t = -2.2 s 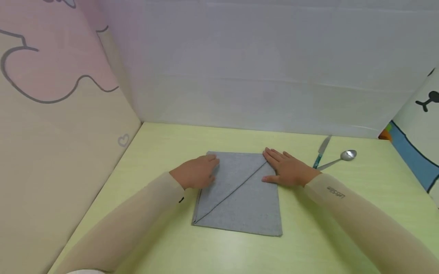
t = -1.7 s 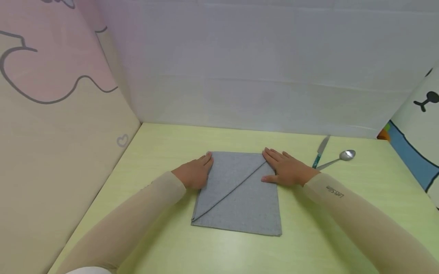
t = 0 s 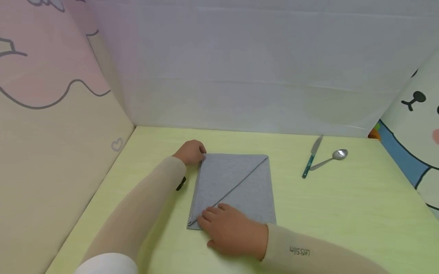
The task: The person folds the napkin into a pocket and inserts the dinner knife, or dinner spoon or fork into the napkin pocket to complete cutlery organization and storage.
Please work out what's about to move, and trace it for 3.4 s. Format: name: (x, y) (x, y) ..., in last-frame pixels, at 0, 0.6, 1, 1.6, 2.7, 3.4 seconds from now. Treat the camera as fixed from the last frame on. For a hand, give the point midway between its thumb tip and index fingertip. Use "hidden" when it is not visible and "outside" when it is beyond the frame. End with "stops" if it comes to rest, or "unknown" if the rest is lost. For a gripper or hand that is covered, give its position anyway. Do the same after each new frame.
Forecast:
gray cloth napkin: (234, 191) (234, 193) (234, 194) (234, 192) (221, 191) hidden
left hand: (203, 156) (204, 158) (204, 157) (207, 153) (194, 147) unknown
right hand: (201, 232) (185, 229) (182, 231) (186, 223) (192, 227) unknown

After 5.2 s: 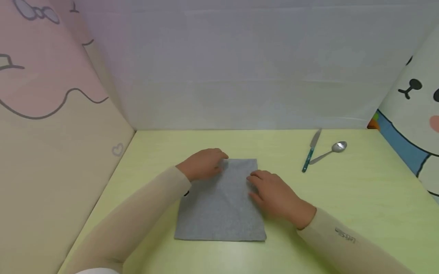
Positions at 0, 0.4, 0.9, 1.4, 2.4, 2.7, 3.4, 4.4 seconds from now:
left hand: (224, 165) (205, 177) (210, 176) (212, 174) (212, 194) (209, 200) (187, 224) (186, 229)
right hand: (248, 189) (247, 180) (248, 194) (254, 204) (261, 240) (265, 234) (267, 227) (266, 226)

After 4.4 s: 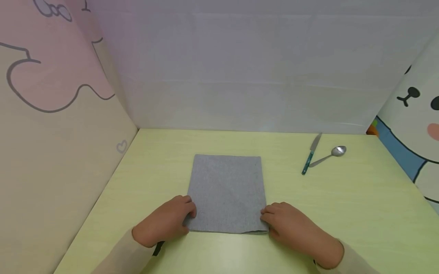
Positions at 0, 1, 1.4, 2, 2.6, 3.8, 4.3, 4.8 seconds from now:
gray cloth napkin: (226, 193) (226, 192) (226, 192) (231, 195) (235, 194) (242, 191) stops
left hand: (187, 225) (200, 168) (200, 167) (196, 179) (196, 216) (209, 206) (207, 159) (202, 157)
right hand: (266, 225) (261, 239) (261, 239) (274, 228) (271, 190) (262, 169) (262, 170) unknown

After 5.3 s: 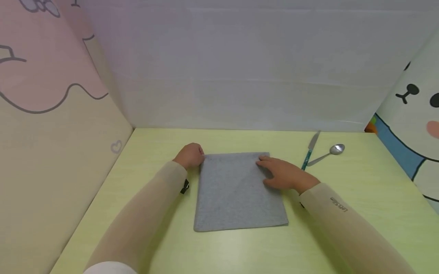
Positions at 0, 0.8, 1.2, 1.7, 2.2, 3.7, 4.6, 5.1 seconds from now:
left hand: (201, 158) (206, 173) (197, 203) (195, 227) (197, 227) (200, 211) (198, 195) (199, 183)
right hand: (260, 170) (264, 174) (271, 198) (281, 223) (279, 220) (273, 194) (271, 188) (271, 183)

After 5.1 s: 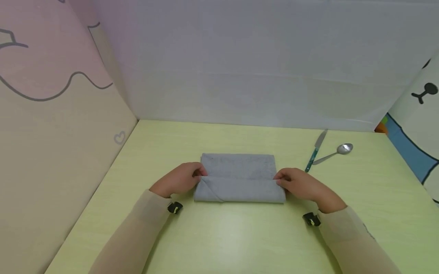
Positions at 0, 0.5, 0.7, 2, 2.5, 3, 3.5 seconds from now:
right hand: (275, 181) (274, 176) (275, 176) (263, 197) (263, 195) (262, 204) unknown

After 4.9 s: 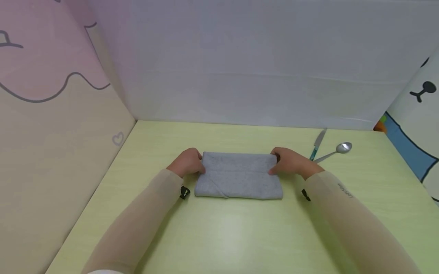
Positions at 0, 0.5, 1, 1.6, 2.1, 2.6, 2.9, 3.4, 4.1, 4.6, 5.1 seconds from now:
gray cloth napkin: (239, 176) (239, 176) (239, 176) (238, 177) (238, 186) (237, 188) stops
left hand: (200, 169) (203, 164) (206, 165) (207, 165) (199, 180) (196, 192) (200, 194) (198, 194) (205, 197) (206, 190) (212, 190)
right hand: (268, 165) (268, 167) (268, 167) (268, 162) (273, 180) (271, 193) (272, 193) (272, 196) (248, 200) (253, 194) (250, 196)

